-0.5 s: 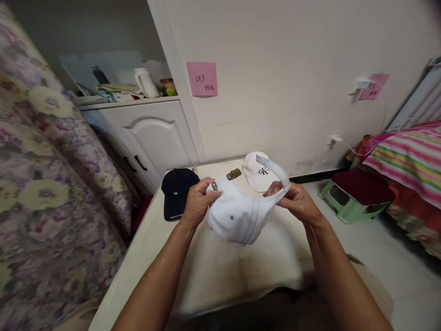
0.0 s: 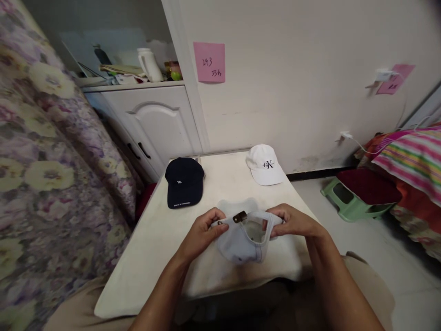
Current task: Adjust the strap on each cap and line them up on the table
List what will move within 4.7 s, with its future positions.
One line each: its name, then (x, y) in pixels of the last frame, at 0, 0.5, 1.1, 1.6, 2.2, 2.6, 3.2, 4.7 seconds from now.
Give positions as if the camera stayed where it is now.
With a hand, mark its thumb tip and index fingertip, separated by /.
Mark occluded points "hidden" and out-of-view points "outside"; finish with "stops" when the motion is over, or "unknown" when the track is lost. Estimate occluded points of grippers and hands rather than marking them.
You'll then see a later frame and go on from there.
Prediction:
light blue baseball cap: (244, 235) (245, 243) (249, 244) (250, 244) (251, 244) (249, 240) (250, 243) (251, 248)
left hand: (228, 226)/(225, 225) (232, 229)/(228, 232) (235, 230)/(234, 232) (245, 234)/(245, 240) (248, 233)/(247, 238) (226, 238)/(229, 240) (228, 244)/(232, 243) (234, 241)/(234, 246)
right hand: (270, 239)/(266, 232) (272, 252)/(261, 236) (266, 220)/(264, 222) (259, 221)/(262, 221) (246, 238)/(250, 227) (286, 211)/(271, 210) (249, 238)/(250, 247) (247, 241)/(249, 250)

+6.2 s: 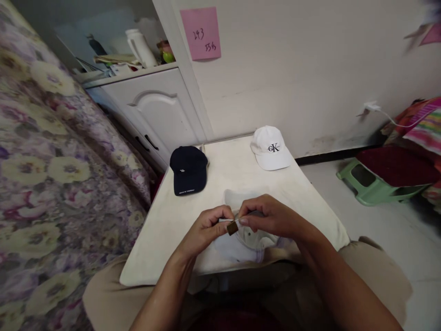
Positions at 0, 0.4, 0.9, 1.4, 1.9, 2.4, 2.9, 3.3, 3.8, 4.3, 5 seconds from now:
left hand: (233, 223)/(232, 228) (236, 221)/(234, 228) (235, 222)/(233, 228) (235, 222)/(232, 229) (227, 212)/(233, 227) (235, 223)/(237, 227) (236, 225)/(234, 233) (234, 224)/(231, 231) (240, 229)/(236, 234) (241, 226)/(236, 236) (236, 222)/(228, 235)
right hand: (241, 223)/(244, 229) (239, 224)/(243, 229) (244, 223)/(249, 226) (243, 225)/(246, 227) (243, 224)/(245, 226) (241, 224)/(244, 227) (242, 228)/(243, 231) (248, 228)/(251, 231) (246, 231)/(250, 236) (246, 232)/(252, 237) (246, 231)/(252, 233)

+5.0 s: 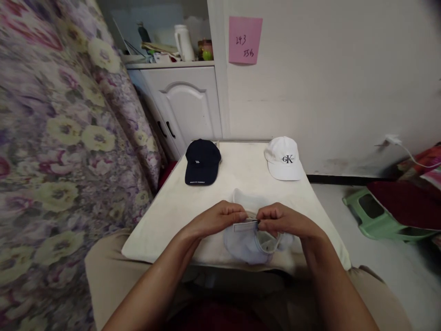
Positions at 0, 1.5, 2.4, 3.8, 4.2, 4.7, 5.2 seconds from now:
light blue baseball cap: (249, 238) (249, 238) (251, 238) (236, 250) (240, 259) (222, 266) (222, 268)
left hand: (249, 217)/(239, 228) (250, 216)/(240, 228) (249, 226)/(248, 223) (229, 245)/(233, 240) (233, 248)/(239, 238) (217, 250)/(223, 241) (219, 253)/(228, 240)
right hand: (257, 228)/(260, 232) (251, 225)/(255, 228) (253, 212)/(265, 229) (247, 239)/(253, 241) (253, 252)/(254, 237) (231, 249)/(233, 243) (227, 259)/(234, 252)

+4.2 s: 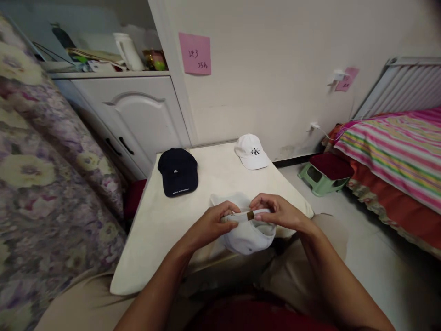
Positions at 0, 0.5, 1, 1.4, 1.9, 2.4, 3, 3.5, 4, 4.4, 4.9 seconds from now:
light blue baseball cap: (247, 230) (234, 242) (235, 243) (239, 244) stops
left hand: (239, 224)/(241, 216) (227, 231)/(229, 223) (228, 233)/(232, 221) (237, 238)/(236, 223) (235, 238)/(235, 229) (236, 239)/(233, 230) (237, 240)/(235, 231) (239, 241)/(238, 231) (238, 241)/(236, 231) (241, 244)/(239, 234) (240, 249)/(237, 236)
right hand: (255, 220)/(252, 211) (237, 227)/(237, 223) (237, 234)/(240, 228) (240, 227)/(244, 224) (235, 234)/(238, 231) (235, 226)/(240, 232) (240, 229)/(243, 232) (242, 233)/(243, 236) (241, 235)/(242, 235) (238, 235)/(240, 233) (240, 240)/(241, 241)

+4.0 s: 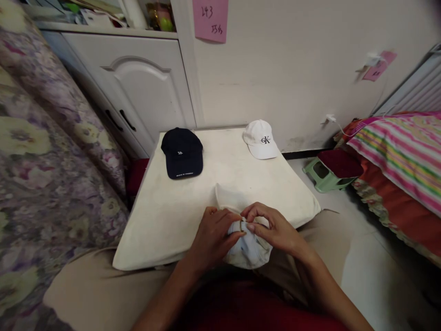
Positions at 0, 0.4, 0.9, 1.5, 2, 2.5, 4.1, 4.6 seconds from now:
light blue baseball cap: (246, 240) (247, 240) (246, 239) (247, 239) (244, 234) (248, 241) (240, 211) (241, 207)
left hand: (245, 233)/(243, 222) (248, 236)/(246, 226) (246, 241)/(243, 227) (242, 228)/(247, 223) (243, 220)/(236, 229) (255, 223)/(240, 230) (214, 185)/(217, 191) (217, 180)/(226, 183)
right hand: (248, 227)/(250, 227) (246, 227)/(248, 224) (249, 233)/(248, 233) (248, 233)/(250, 232) (261, 230)/(256, 229) (265, 219)/(266, 219) (255, 180)/(247, 177) (258, 185)/(253, 187)

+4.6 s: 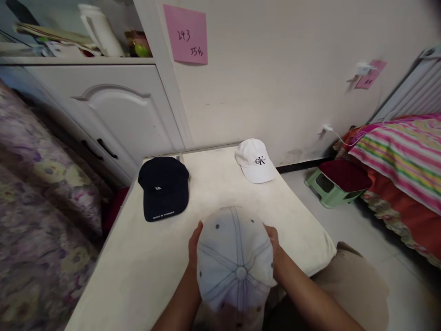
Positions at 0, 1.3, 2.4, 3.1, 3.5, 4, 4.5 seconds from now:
light blue baseball cap: (235, 267) (229, 260) (230, 261) (228, 268) (228, 266) (230, 259) (210, 154)
left hand: (204, 225)/(215, 230) (201, 230)/(209, 228) (203, 235)/(206, 227) (201, 228)/(209, 225) (202, 230)/(208, 221) (200, 226)/(207, 220) (195, 225)/(206, 224)
right hand: (256, 228)/(250, 231) (249, 215)/(241, 214) (252, 219)/(248, 215) (255, 256)/(250, 244) (268, 322)/(262, 304) (262, 323)/(257, 303) (225, 180)/(227, 176)

